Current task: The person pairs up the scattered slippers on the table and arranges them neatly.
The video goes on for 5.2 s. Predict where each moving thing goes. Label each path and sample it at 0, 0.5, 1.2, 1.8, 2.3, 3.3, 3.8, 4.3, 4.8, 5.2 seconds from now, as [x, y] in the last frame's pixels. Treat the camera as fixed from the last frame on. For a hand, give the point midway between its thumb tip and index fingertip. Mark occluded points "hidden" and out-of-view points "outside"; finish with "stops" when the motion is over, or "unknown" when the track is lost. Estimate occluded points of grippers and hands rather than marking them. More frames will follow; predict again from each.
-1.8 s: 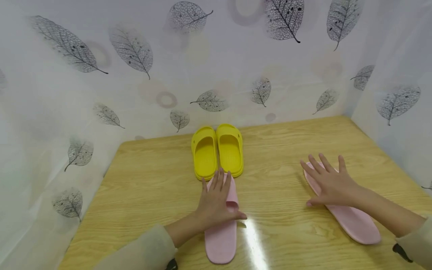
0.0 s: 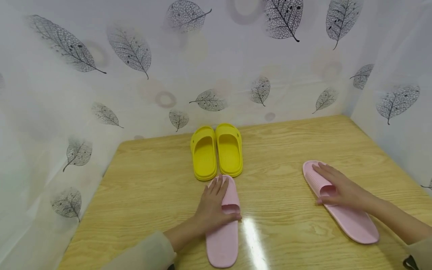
pink slipper: [222, 219] [226, 219] [230, 219] [234, 220] hidden hidden hidden [250, 216] [253, 215] [255, 214]
pink slipper: [340, 201] [338, 201] [336, 201] [336, 201] [334, 201] [330, 201] [328, 200] [326, 199] stops
right hand: [315, 183] [313, 183] [312, 183] [311, 184] [309, 183] [305, 184] [303, 183] [301, 183] stops

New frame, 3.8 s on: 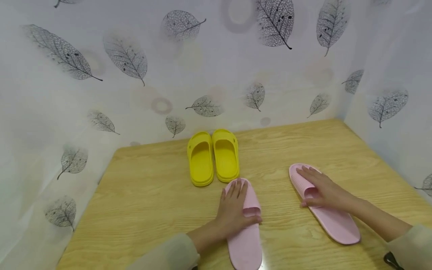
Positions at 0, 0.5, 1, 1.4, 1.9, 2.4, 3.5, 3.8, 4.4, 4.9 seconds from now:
pink slipper: hidden [246, 221] [249, 219] [252, 218] [255, 217] [257, 216] [263, 213] [264, 213] [267, 211] [269, 209]
pink slipper: [323, 202] [322, 202] [320, 202] [319, 201] [316, 201] [316, 200] [313, 200] [313, 199] stops

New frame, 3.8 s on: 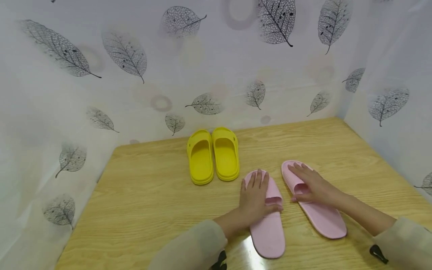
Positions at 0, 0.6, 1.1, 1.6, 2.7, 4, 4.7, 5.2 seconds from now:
pink slipper: [265, 211] [267, 209] [269, 208] [271, 206] hidden [272, 202] stops
right hand: [291, 183] [289, 183] [288, 182] [289, 182] [289, 181] [301, 199] [321, 226] [320, 232]

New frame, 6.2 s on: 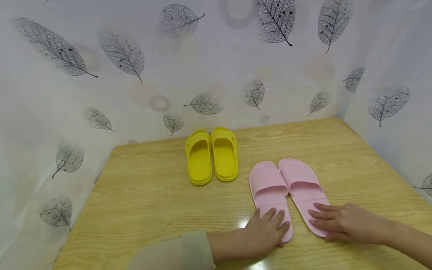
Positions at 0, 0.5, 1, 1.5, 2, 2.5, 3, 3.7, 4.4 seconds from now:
pink slipper: [271, 199] [270, 197] [270, 194] [269, 192] [269, 189] [268, 186] [267, 183] [267, 181] [266, 177]
pink slipper: [307, 195] [306, 193] [304, 190] [304, 188] [302, 186] [300, 182] [298, 179] [297, 176] [296, 172]
left hand: [287, 235] [287, 232] [286, 229] [286, 225] unknown
right hand: [316, 232] [315, 228] [313, 225] [312, 222] [310, 218] [308, 214] [305, 211] [304, 207] [303, 203]

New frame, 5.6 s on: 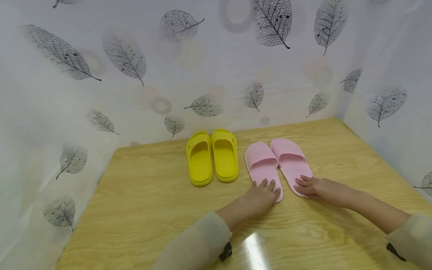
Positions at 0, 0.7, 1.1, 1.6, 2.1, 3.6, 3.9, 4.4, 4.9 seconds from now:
pink slipper: [264, 171] [263, 168] [262, 166] [262, 165] [262, 163] [260, 156] [259, 155] [258, 153] [258, 150]
pink slipper: [292, 165] [291, 163] [290, 161] [289, 159] [288, 157] [286, 152] [285, 151] [284, 149] [283, 147]
left hand: [278, 197] [277, 194] [276, 192] [276, 189] [275, 187] [272, 178] [271, 177] [270, 173] [267, 170]
right hand: [300, 194] [298, 191] [297, 188] [296, 185] [295, 184] [292, 175] [291, 173] [288, 171] [289, 168]

